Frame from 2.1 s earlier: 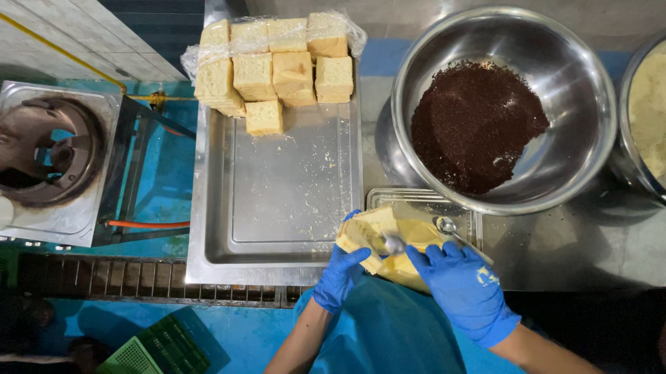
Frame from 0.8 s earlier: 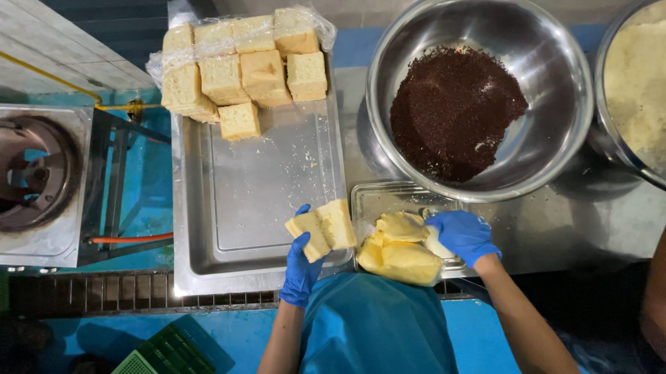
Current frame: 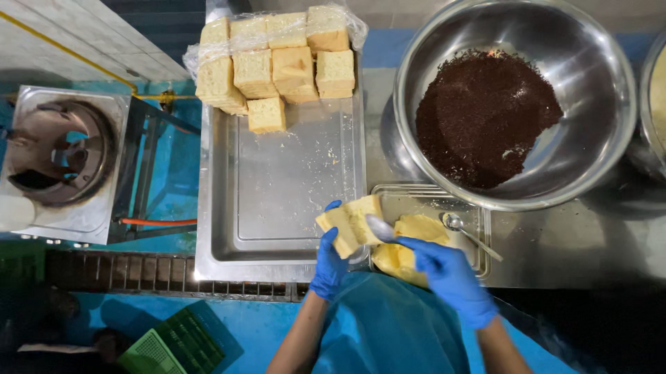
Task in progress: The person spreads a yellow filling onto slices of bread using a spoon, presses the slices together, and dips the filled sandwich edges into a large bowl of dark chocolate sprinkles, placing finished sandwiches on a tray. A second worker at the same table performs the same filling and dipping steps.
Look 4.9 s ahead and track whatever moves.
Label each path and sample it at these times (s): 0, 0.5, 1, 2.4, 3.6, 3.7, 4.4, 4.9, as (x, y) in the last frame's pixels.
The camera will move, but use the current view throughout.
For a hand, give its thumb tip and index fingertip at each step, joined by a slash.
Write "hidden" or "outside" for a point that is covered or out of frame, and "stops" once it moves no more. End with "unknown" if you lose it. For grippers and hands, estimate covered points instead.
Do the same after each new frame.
metal spoon: (389, 235) (374, 243) (371, 247) (382, 257) hidden hidden (449, 242) (431, 242)
split bread slice: (352, 224) (360, 225) (367, 229) (365, 230) (468, 205) (481, 207) (546, 222) (544, 155)
left hand: (336, 231)/(338, 206) (333, 223)/(342, 204) (337, 222)/(349, 204) (327, 221)/(346, 204) (434, 186)/(455, 181) (449, 185)/(470, 182) (512, 195)/(524, 187) (392, 149)/(385, 128)
right hand: (421, 259)/(404, 239) (406, 273)/(385, 248) (403, 272)/(382, 252) (416, 281)/(391, 257) (446, 270)/(439, 254) (445, 270)/(439, 255) (510, 242)/(524, 211) (534, 185)/(561, 160)

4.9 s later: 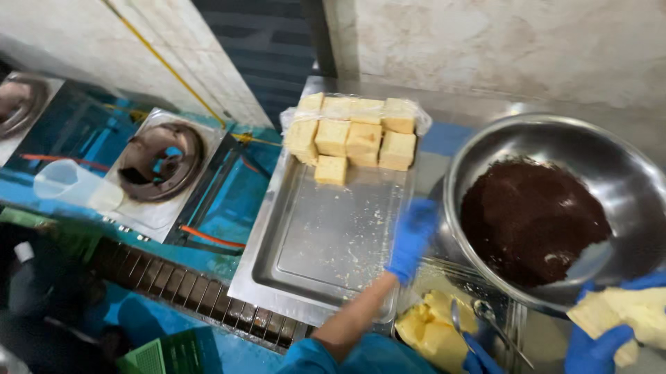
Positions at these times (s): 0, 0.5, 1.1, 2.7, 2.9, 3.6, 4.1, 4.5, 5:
metal spoon: (458, 322) (456, 315) (417, 266) (486, 305) (454, 316) (417, 293) (409, 295) (407, 304) (423, 292)
split bread slice: (331, 170) (331, 164) (400, 282) (377, 311) (373, 306) (384, 297) (387, 294) (390, 291) (387, 288)
left hand: (437, 221)/(435, 201) (347, 159)/(306, 152) (383, 277)/(410, 283) (377, 305)/(375, 279) (370, 301)/(370, 277) (374, 291)/(381, 275) (368, 284)/(385, 268) (372, 286)/(380, 264) (374, 289)/(377, 264)
right hand: (573, 290)/(603, 273) (536, 248)/(557, 234) (553, 305)/(513, 280) (591, 271)/(563, 245) (480, 320)/(468, 311) (440, 322)/(428, 300) (440, 324)/(423, 300) (433, 334)/(418, 307) (442, 330)/(428, 305)

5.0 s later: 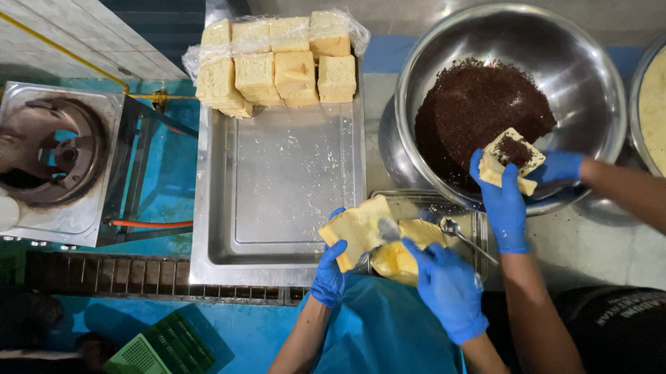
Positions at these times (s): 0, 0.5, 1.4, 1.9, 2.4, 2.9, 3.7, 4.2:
metal spoon: (394, 234) (383, 244) (445, 227) (376, 227) (366, 236) (368, 255) (447, 228) (405, 242)
split bread slice: (357, 231) (358, 230) (336, 227) (353, 221) (365, 218) (360, 220) (336, 213) (349, 215)
left hand: (344, 243)/(342, 214) (343, 242)/(342, 212) (306, 233)/(316, 210) (321, 222)/(334, 203) (326, 217)/(343, 199) (318, 219)/(343, 200) (293, 218)/(316, 197) (307, 219)/(327, 198)
right hand: (419, 266)/(402, 245) (411, 269)/(394, 250) (442, 245)/(432, 235) (401, 257)/(388, 240) (401, 262)/(381, 242) (399, 263)/(377, 247) (464, 257)/(449, 240) (434, 258)/(419, 243)

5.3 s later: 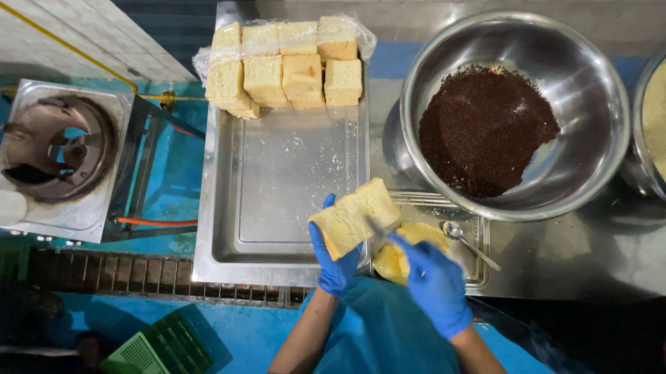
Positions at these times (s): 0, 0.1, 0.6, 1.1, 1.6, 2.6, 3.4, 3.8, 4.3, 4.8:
metal spoon: (382, 231) (390, 223) (379, 231) (362, 241) (366, 259) (385, 240) (443, 255) (439, 250) (435, 244) (436, 245)
split bread slice: (354, 217) (357, 218) (357, 219) (363, 222) (364, 225) (380, 223) (541, 212) (599, 220) (616, 238) (637, 214)
left hand: (311, 222)/(332, 197) (312, 223)/(333, 198) (314, 224)/(337, 200) (319, 224)/(340, 201) (320, 222)/(345, 201) (332, 216)/(360, 198) (476, 177)/(515, 176) (525, 178)/(571, 180) (545, 195)/(584, 198) (619, 210)/(599, 183)
right hand: (407, 260)/(387, 238) (413, 258)/(395, 233) (410, 255)/(393, 232) (395, 268)/(376, 248) (397, 273)/(378, 256) (411, 268)/(396, 248) (450, 277)/(446, 259) (452, 274)/(449, 259) (447, 277)/(443, 269) (450, 274)/(453, 260)

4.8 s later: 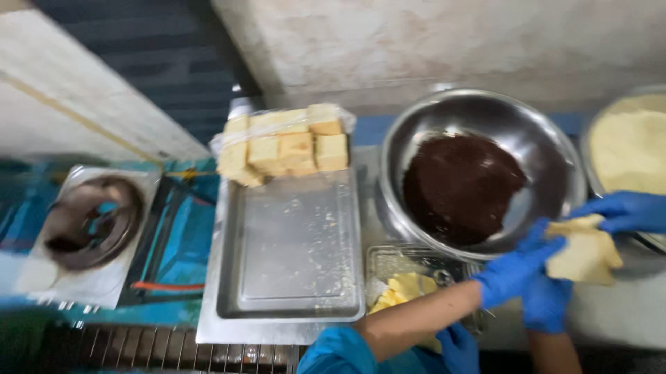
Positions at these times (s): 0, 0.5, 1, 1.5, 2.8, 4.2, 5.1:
metal spoon: (422, 291) (423, 292) (419, 288) (411, 272) (389, 257) (389, 257) (422, 277)
split bread slice: (331, 150) (331, 150) (330, 142) (330, 146) (359, 286) (352, 286) (334, 286)
left hand: (561, 242)/(548, 222) (361, 172)/(356, 156) (339, 129)/(348, 113) (338, 126)/(346, 114) (328, 280)/(346, 264) (335, 288)/(333, 265) (318, 285)/(315, 260)
right hand: (437, 320)/(440, 305) (428, 309)/(428, 291) (438, 292)/(432, 275) (559, 258)/(527, 246) (487, 237)/(474, 228) (503, 217)/(491, 199) (493, 220)/(480, 205)

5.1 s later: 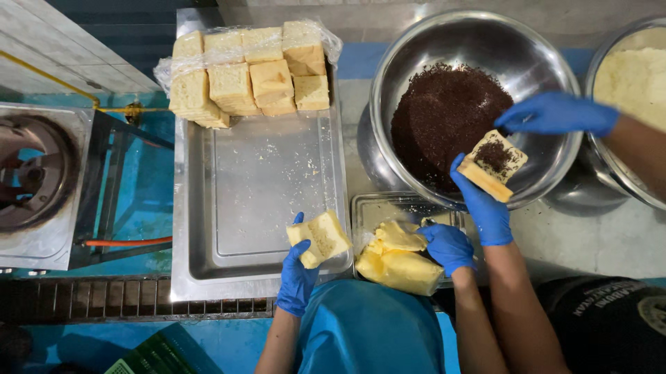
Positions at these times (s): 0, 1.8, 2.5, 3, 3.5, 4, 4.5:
metal spoon: (414, 229) (364, 255) (411, 247) (392, 246) (337, 241) (335, 255) (329, 257)
split bread slice: (318, 238) (341, 241) (330, 231) (326, 232) (332, 229) (328, 234) (329, 236)
left hand: (307, 244)/(301, 215) (329, 240)/(328, 214) (315, 235)/(312, 208) (306, 233)/(309, 216) (305, 231)/(317, 213) (316, 236)/(307, 217) (301, 239)/(311, 219)
right hand: (495, 168)/(483, 152) (405, 258)/(385, 242) (442, 263)/(419, 248) (419, 254)/(407, 248) (370, 271)/(351, 250) (374, 275)/(352, 257) (368, 275)/(349, 258)

